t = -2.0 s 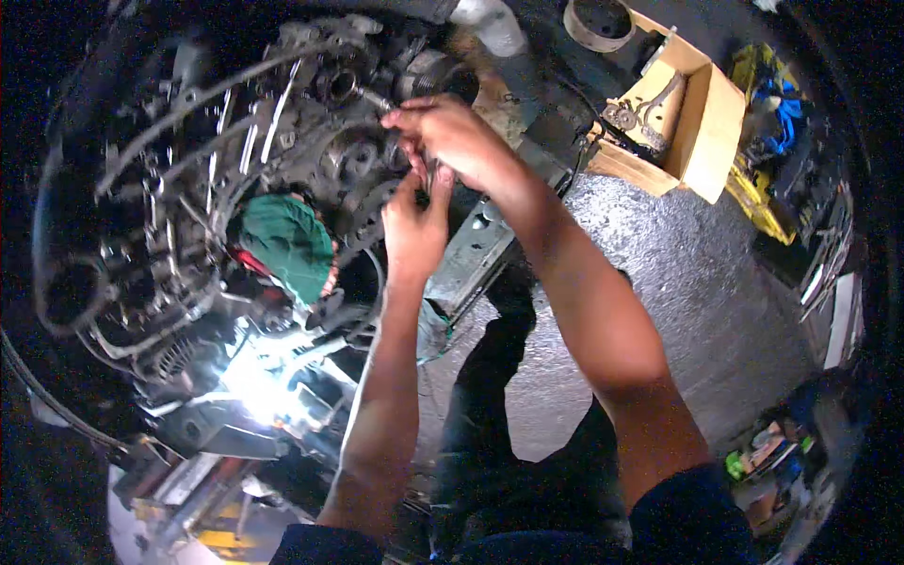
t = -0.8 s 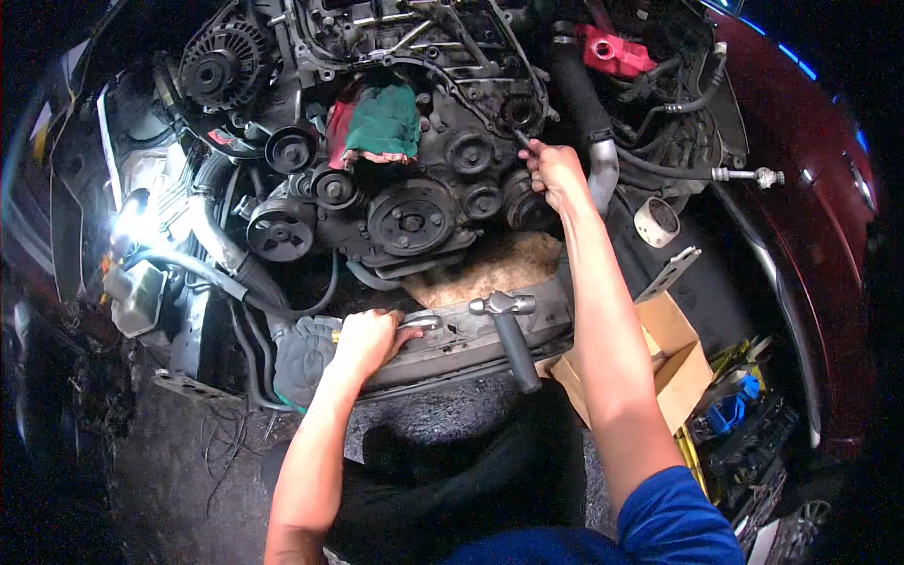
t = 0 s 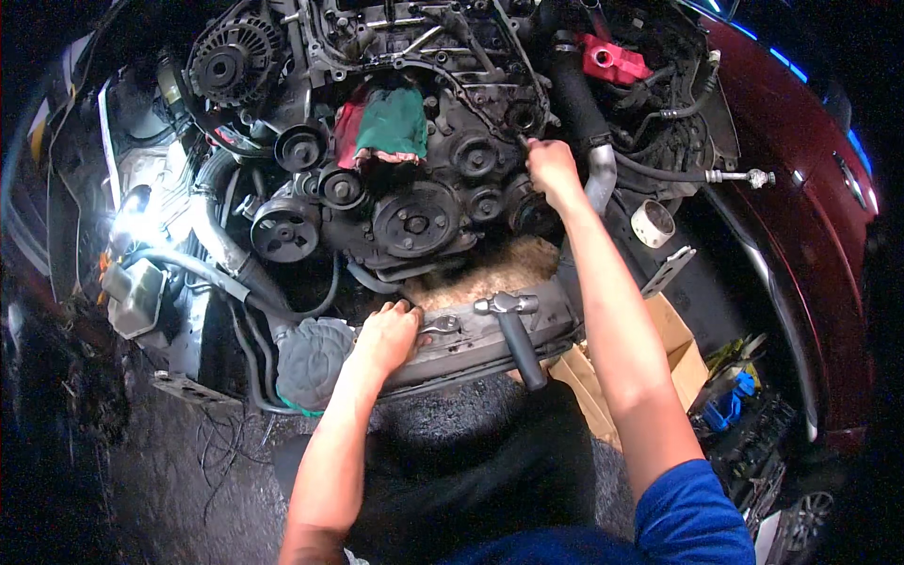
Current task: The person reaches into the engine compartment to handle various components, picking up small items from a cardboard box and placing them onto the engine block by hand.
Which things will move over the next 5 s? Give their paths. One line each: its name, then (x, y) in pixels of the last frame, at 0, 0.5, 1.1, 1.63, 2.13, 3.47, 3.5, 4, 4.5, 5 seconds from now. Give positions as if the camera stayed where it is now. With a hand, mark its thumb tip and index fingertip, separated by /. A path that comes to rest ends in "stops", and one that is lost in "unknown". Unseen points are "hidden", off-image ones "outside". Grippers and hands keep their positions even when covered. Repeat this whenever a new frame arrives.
socket with extension bar: (527, 143) (526, 148) (506, 142) (520, 144) (525, 152) (519, 145) (511, 147) (505, 144) (532, 153) (530, 155)
left hand: (428, 340)/(413, 321) (435, 337)/(413, 324) (418, 330)/(394, 318) (420, 316)/(397, 306) (415, 303)/(394, 299) (469, 286)/(451, 281) (467, 287)/(448, 282) (462, 290)/(445, 283) (482, 288)/(464, 280) (479, 290)/(461, 281)
right hand: (528, 143)/(530, 158) (525, 145)/(523, 161) (509, 153)/(522, 153) (522, 146)/(521, 154) (527, 145)/(522, 149) (519, 152)/(522, 156) (518, 153)/(527, 157) (514, 146)/(521, 146) (528, 143)/(524, 153) (527, 146)/(520, 150)

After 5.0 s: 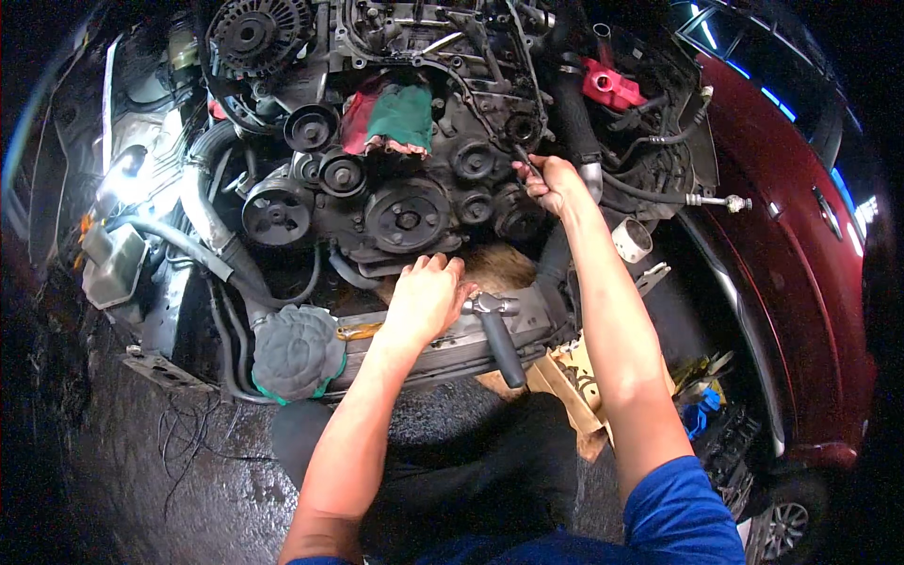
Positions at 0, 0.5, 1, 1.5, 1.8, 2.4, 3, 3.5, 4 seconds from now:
socket with extension bar: (528, 164) (516, 158) (515, 153) (520, 149) (513, 150) (523, 156) (527, 164) (517, 155) (470, 199)
left hand: (471, 287)/(454, 276) (461, 287)/(444, 275) (460, 289)/(443, 274) (465, 288)/(449, 275) (458, 288)/(441, 276) (468, 288)/(450, 275) (464, 288)/(446, 273) (461, 290)/(442, 274) (467, 234)/(468, 251)
right hand: (526, 155)/(520, 158) (519, 162)/(520, 166) (519, 152)/(525, 149) (525, 151)/(530, 156) (516, 158)/(527, 158) (526, 150)/(521, 162) (520, 148)/(522, 165) (512, 165)/(530, 170) (470, 212)/(481, 210)

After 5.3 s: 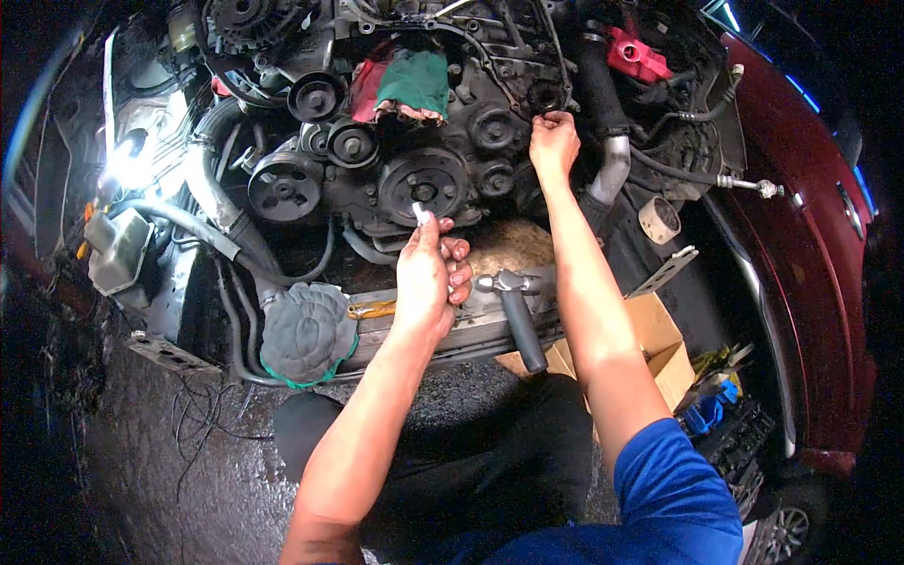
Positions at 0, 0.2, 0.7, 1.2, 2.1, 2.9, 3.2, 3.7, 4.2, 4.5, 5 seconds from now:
socket with extension bar: (427, 226) (422, 226) (424, 225) (438, 230) (392, 251) (506, 271) (579, 167) (566, 118) (568, 109) (568, 110) (554, 158)
small dark bolt: (538, 119) (534, 116) (542, 117) (566, 166) hidden hidden hidden hidden hidden hidden hidden
left hand: (426, 213)/(448, 226) (421, 215)/(443, 229) (426, 214)/(446, 228) (441, 215)/(459, 227) (383, 230)/(414, 235) (514, 266)/(527, 273) (512, 275)/(498, 270) (492, 293)/(472, 280) (492, 284)/(471, 267) (491, 278)/(468, 261) (442, 261)/(422, 245)
right hand: (535, 116)/(548, 119) (533, 114)/(545, 122) (539, 115)/(550, 120) (579, 180)/(576, 174) (632, 341)/(629, 345) (521, 297)/(504, 297) (588, 179)/(580, 186) (573, 117)/(566, 130) (573, 114)/(574, 120) (561, 114)/(563, 124) (549, 121)/(546, 127)

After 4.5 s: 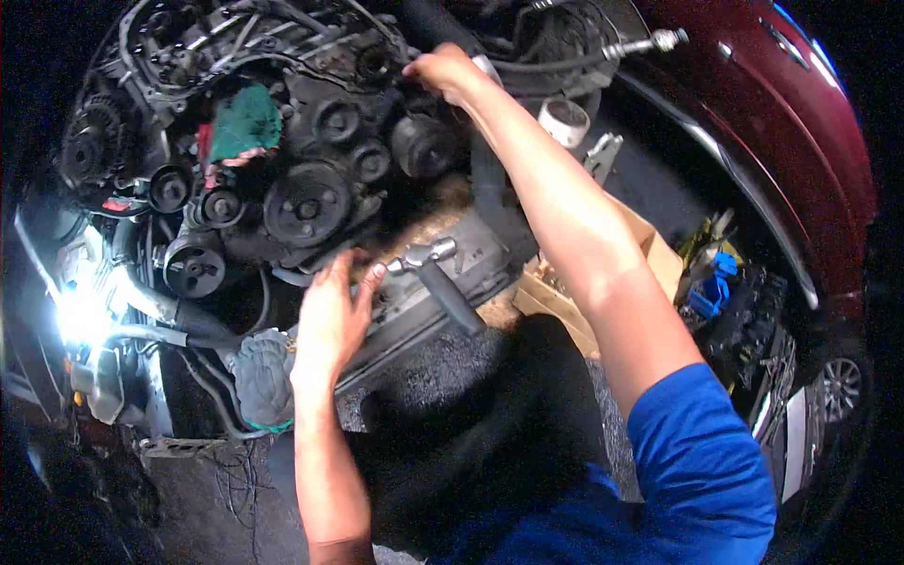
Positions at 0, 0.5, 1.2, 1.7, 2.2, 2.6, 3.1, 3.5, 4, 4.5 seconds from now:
socket with extension bar: (411, 61) (401, 118) (384, 267) (318, 314) (267, 354) (235, 379) (285, 330) (257, 352) (260, 338) (255, 347)
left hand: (379, 269)/(358, 260) (328, 274)/(312, 265) (387, 270)/(384, 259) (196, 339)/(205, 327) (184, 423)/(186, 410) (241, 387)/(243, 364) (294, 339)/(276, 326) (260, 360)/(251, 342) (263, 345)/(251, 333) (261, 355)/(249, 346)
right hand: (405, 68)/(413, 76) (392, 82)/(395, 89) (416, 310)/(418, 263) (558, 299)/(551, 292) (577, 300)/(577, 299) (587, 303)/(585, 302) (576, 289)/(578, 290) (574, 289)/(573, 293) (572, 269)/(570, 272) (561, 278)/(560, 278)

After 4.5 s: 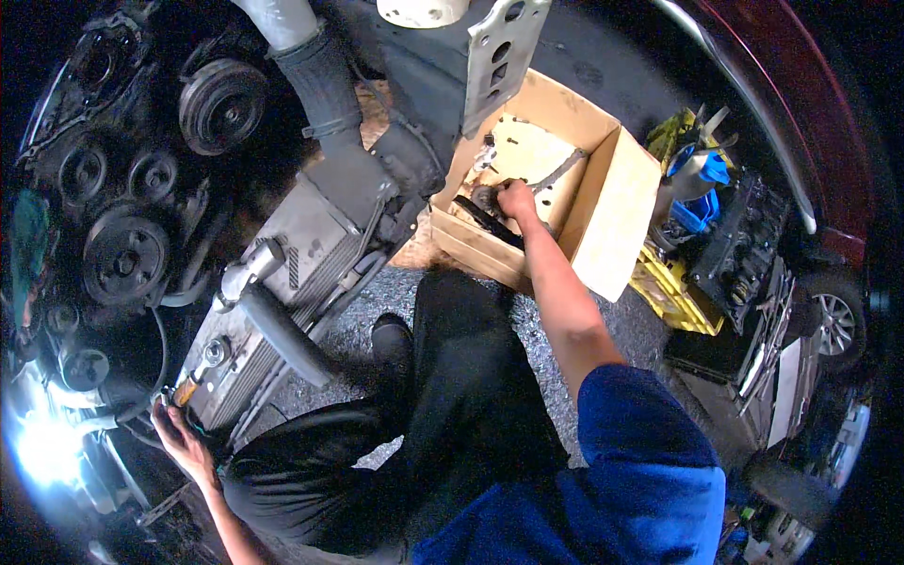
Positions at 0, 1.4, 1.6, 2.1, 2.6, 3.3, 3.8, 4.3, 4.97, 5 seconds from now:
socket with extension bar: (164, 400) (161, 393) (130, 422) (149, 257) (171, 13) outside (155, 23) (149, 19) (161, 14) (160, 15)
left hand: (170, 409)/(161, 398) (167, 405)/(157, 396) (142, 428)/(141, 413) (150, 404)/(147, 391) (172, 389)/(160, 383) (166, 381)/(158, 376) (167, 395)/(160, 391) (165, 394)/(156, 390) (165, 388)/(155, 383) (165, 387)/(155, 383)
right hand: (502, 189)/(501, 187) (472, 252)/(458, 243) (282, 456)/(263, 430) (161, 287)/(192, 286) (172, 5)/(183, 25) outside (151, 43)/(181, 17) (150, 32)/(173, 19) (160, 8)/(175, 12) (164, 11)/(187, 6)

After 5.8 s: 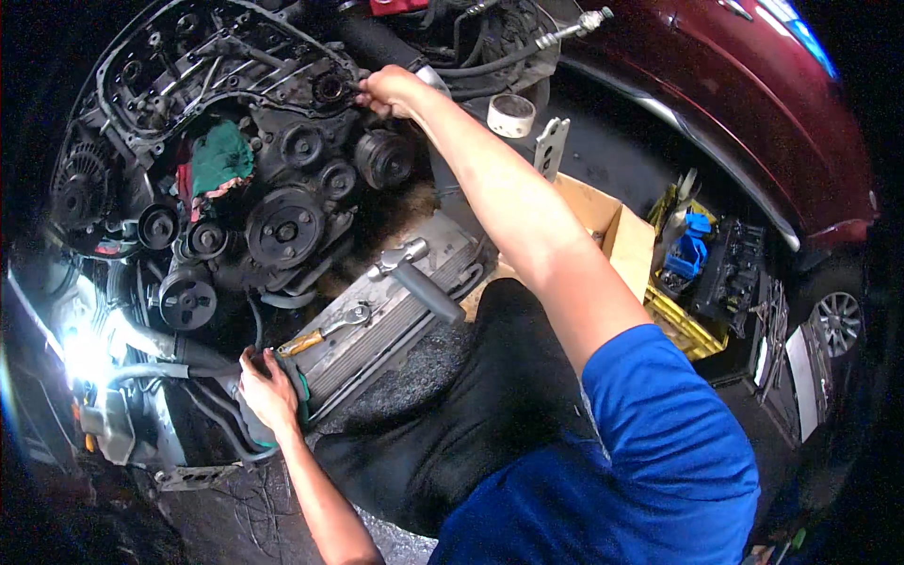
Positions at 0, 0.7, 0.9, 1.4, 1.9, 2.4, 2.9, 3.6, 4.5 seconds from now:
socket with extension bar: (359, 88) (333, 103) (347, 108) (336, 109) (348, 93) (382, 71) (329, 105) (339, 104) (352, 90)
left hand: (266, 353)/(250, 352) (254, 372)/(232, 371) (257, 372)/(238, 372) (252, 381)/(233, 383) (256, 359)/(239, 357) (272, 336)/(254, 331) (251, 378)/(235, 377) (254, 372)/(238, 371) (259, 361)/(242, 359)
right hand: (359, 86)/(355, 92) (331, 91)/(332, 109) (348, 106)/(366, 102) (340, 112)/(349, 118) (341, 88)/(343, 97) (378, 83)/(377, 86) (332, 121)/(345, 112) (342, 112)/(354, 105) (345, 94)/(358, 100)

